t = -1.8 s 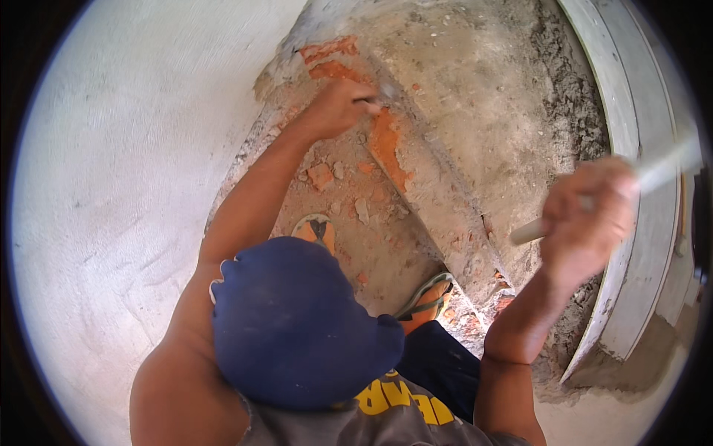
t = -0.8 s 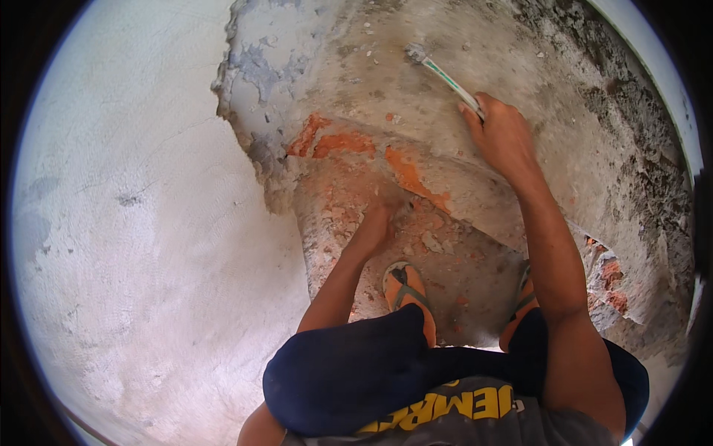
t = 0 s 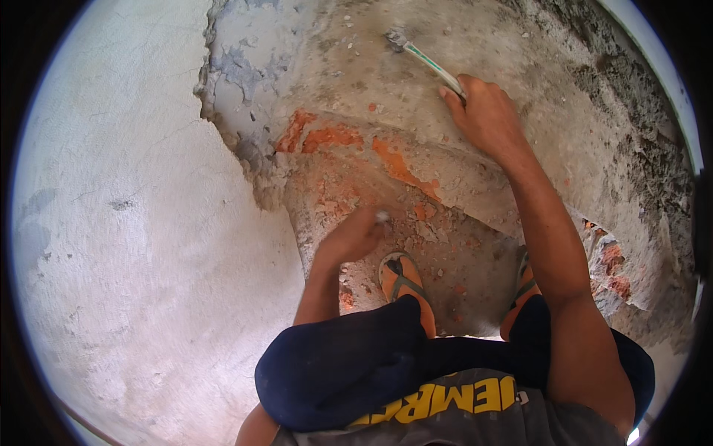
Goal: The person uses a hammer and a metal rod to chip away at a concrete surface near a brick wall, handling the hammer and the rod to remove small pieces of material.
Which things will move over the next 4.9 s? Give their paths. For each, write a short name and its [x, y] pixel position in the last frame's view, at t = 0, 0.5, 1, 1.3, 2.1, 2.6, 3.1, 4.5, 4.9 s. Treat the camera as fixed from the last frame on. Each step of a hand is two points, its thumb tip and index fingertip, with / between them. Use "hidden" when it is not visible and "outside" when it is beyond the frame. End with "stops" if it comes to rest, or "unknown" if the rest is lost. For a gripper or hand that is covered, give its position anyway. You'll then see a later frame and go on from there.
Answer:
claw hammer with white handle: [430, 64] [427, 63] [425, 60] [383, 57] [339, 39] [335, 105] [348, 110] [322, 109] [371, 41]
metal rod chisel: [384, 222] [254, 137] [264, 120] [271, 126] [276, 103] [285, 125] [289, 115] [292, 108] [272, 110]
left hand: [385, 226]/[396, 218] [272, 127]/[276, 126] [278, 115]/[283, 110] [283, 127]/[295, 124] [283, 105]/[285, 99] [295, 124]/[298, 119] [297, 117]/[302, 113] [300, 115]/[304, 116] [282, 105]/[283, 130]
right hand: [448, 95]/[462, 99] [443, 93]/[459, 99] [447, 92]/[462, 98] [405, 97]/[424, 108] [362, 133]/[383, 149] [351, 164]/[362, 152] [355, 157]/[365, 145] [349, 141]/[371, 151] [383, 99]/[407, 137]

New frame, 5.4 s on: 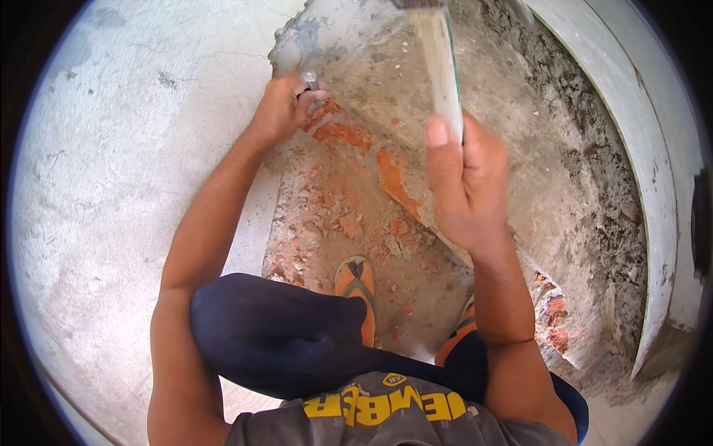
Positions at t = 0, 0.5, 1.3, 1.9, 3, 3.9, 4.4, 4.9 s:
claw hammer with white handle: [441, 67] [540, 178] [578, 186] [555, 97] [385, 102] [492, 98] [481, 99] [370, 98]
metal rod chisel: [310, 89] [331, 98] [337, 96] [319, 77] [318, 102] [323, 101] [318, 90] [323, 87]
left hand: [324, 91]/[322, 89] [323, 101]/[334, 99] [328, 99]/[334, 101] [331, 80]/[325, 82] [317, 105]/[321, 99] [328, 104]/[323, 104] [325, 94]/[323, 94] [327, 91]/[326, 95]
right hand: [429, 124]/[425, 150] [431, 183]/[428, 184] [476, 173]/[458, 194] [494, 143]/[477, 163] [381, 152]/[388, 155] [412, 152]/[412, 169] [395, 139]/[396, 135] [381, 128]/[391, 137]

